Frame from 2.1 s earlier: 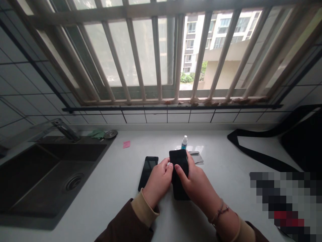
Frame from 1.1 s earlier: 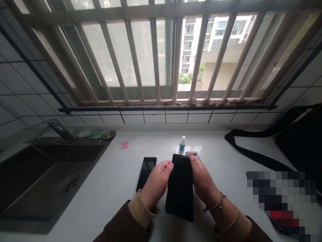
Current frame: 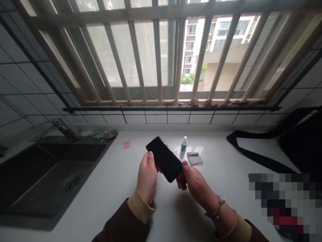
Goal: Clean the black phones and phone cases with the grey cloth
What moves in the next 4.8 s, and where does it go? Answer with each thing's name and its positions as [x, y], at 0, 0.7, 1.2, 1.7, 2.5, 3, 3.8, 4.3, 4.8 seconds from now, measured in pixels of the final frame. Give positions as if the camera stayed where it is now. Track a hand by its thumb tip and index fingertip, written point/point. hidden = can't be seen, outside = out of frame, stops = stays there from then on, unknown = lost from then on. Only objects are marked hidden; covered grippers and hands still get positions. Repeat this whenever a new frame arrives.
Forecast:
large black phone: [165, 159] [165, 159] [166, 157] [171, 168] [181, 185] [180, 187] [182, 197] stops
black phone with silver edge: [148, 172] [148, 172] [148, 172] [148, 172] [148, 172] [152, 170] [155, 170] [173, 172] [172, 179]
right hand: [185, 160]/[179, 185] [184, 160]/[182, 181] [166, 178]/[172, 197] [189, 157]/[178, 166] [185, 157]/[183, 171] [186, 160]/[183, 171] [183, 168]/[183, 167] [176, 163]/[177, 174] [182, 160]/[180, 170]

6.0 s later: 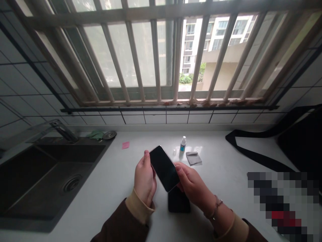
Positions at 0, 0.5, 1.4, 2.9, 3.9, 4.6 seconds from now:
black phone with silver edge: [165, 169] [166, 166] [164, 163] [153, 179] hidden [156, 192]
grey cloth: [194, 158] [194, 158] [194, 158] [194, 158] [192, 158] [173, 168]
left hand: [149, 150]/[155, 154] [150, 151]/[155, 154] [164, 156]/[154, 149] [159, 169]/[150, 164] [166, 164]/[161, 156] [175, 161]/[177, 164]
right hand: [175, 166]/[170, 174] [178, 162]/[174, 171] [166, 179]/[166, 182] [166, 187]/[165, 171] [194, 154]/[192, 153] [181, 164]/[178, 165]

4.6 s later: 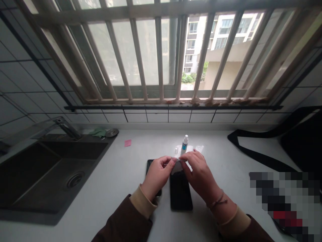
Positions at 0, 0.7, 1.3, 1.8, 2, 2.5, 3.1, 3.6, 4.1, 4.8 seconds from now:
grey cloth: [177, 165] [175, 160] [174, 162] [169, 157] [169, 157] [172, 159] [175, 161] [175, 161] [176, 161] [181, 162]
left hand: [177, 159]/[179, 162] [171, 155]/[175, 161] [170, 154]/[174, 158] [163, 151]/[166, 150] [163, 151]/[166, 150] [169, 152]/[171, 154] [171, 153]/[174, 158] [172, 155]/[175, 160] [172, 155]/[175, 161] [178, 161]/[181, 161]
right hand: [183, 162]/[180, 163] [183, 158]/[183, 161] [179, 160]/[180, 162] [180, 159]/[179, 165] [181, 160]/[177, 167] [178, 161]/[178, 167] [181, 160]/[180, 157] [182, 160]/[182, 161] [180, 160]/[180, 164] [176, 164]/[177, 160]

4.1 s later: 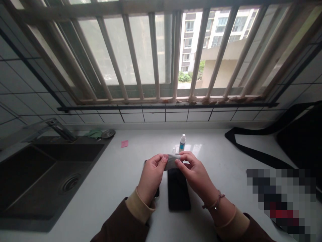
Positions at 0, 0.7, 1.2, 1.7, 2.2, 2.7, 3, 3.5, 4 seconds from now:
grey cloth: [173, 161] [177, 163] [176, 165] [173, 163] [175, 164] [175, 165] [175, 169] [192, 159] [192, 157]
left hand: [168, 155]/[172, 161] [175, 162]/[178, 161] [173, 158]/[176, 163] [168, 156]/[171, 162] [171, 157]/[172, 165] [172, 158]/[171, 167] [174, 160]/[174, 168] [170, 159]/[172, 163] [168, 158]/[170, 164]
right hand: [177, 160]/[178, 165] [173, 165]/[174, 161] [177, 161]/[174, 160] [177, 158]/[176, 167] [181, 157]/[182, 161] [183, 155]/[184, 161] [175, 162]/[175, 164] [190, 151]/[191, 155] [178, 137]/[182, 131]

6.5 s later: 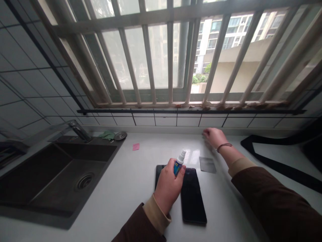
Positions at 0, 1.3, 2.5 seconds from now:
small spray bottle with blue label: [179, 165] [182, 151] [183, 154]
left hand: [183, 166]/[180, 170] [177, 165]/[173, 156] [170, 169]/[168, 165]

